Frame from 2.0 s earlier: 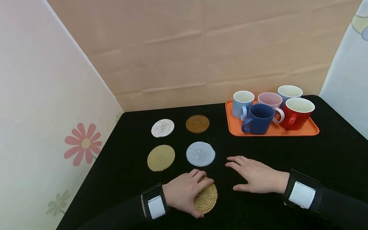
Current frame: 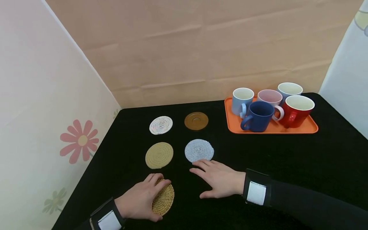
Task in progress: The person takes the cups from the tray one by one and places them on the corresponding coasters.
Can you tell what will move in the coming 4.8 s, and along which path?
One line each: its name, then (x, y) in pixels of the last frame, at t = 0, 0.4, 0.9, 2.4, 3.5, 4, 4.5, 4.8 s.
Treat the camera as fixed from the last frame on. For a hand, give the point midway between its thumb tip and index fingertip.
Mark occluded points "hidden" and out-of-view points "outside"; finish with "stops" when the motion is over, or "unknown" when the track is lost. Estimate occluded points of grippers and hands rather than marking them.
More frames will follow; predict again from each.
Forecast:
left hand: (169, 203) (164, 203) (163, 202) (184, 174) (242, 126) (252, 119) (257, 121) (256, 123)
right hand: (198, 185) (198, 184) (200, 181) (214, 171) (267, 141) (271, 137) stops

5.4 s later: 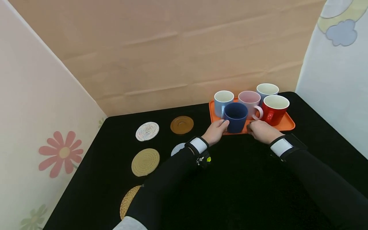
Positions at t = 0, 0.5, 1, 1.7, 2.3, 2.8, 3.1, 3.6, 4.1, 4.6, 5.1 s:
dark blue mug: (235, 118) (218, 127) (183, 128) (156, 124) (142, 121) stops
left hand: (231, 126) (210, 135) (175, 138) (152, 132) (141, 127) (141, 128) (141, 128) (141, 128) (143, 130) (147, 122) (213, 114)

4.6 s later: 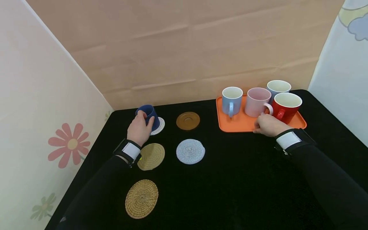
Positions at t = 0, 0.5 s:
left hand: (152, 118) (220, 111)

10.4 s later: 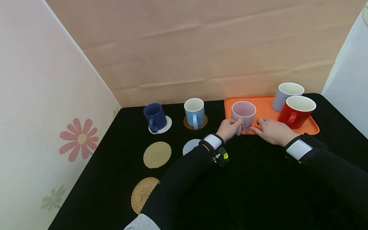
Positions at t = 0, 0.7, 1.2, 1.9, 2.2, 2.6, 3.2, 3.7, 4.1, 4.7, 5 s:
pink mug: (243, 116) (244, 116) (242, 117) (226, 118) (215, 121) (198, 128) (177, 135) (165, 140) (158, 143) (151, 146) (151, 145)
left hand: (248, 124) (246, 126) (242, 128) (223, 128) (210, 133) (193, 141) (172, 149) (162, 155) (154, 158) (148, 160) (148, 159)
right hand: (259, 128) (258, 135) (257, 136) (239, 130) (226, 129) (208, 135) (191, 138) (199, 138) (203, 141) (214, 141) (215, 142)

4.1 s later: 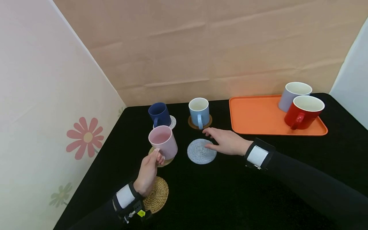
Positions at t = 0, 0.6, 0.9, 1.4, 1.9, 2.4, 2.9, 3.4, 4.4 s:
pink mug: (163, 142) (156, 145) stops
left hand: (159, 157) (153, 159) (153, 158) (155, 160) (155, 161) (156, 161) (147, 155) (148, 135) (223, 148)
right hand: (208, 140) (219, 141) (220, 142) (223, 142) (227, 144) (234, 143) (243, 143) (258, 139) (311, 98)

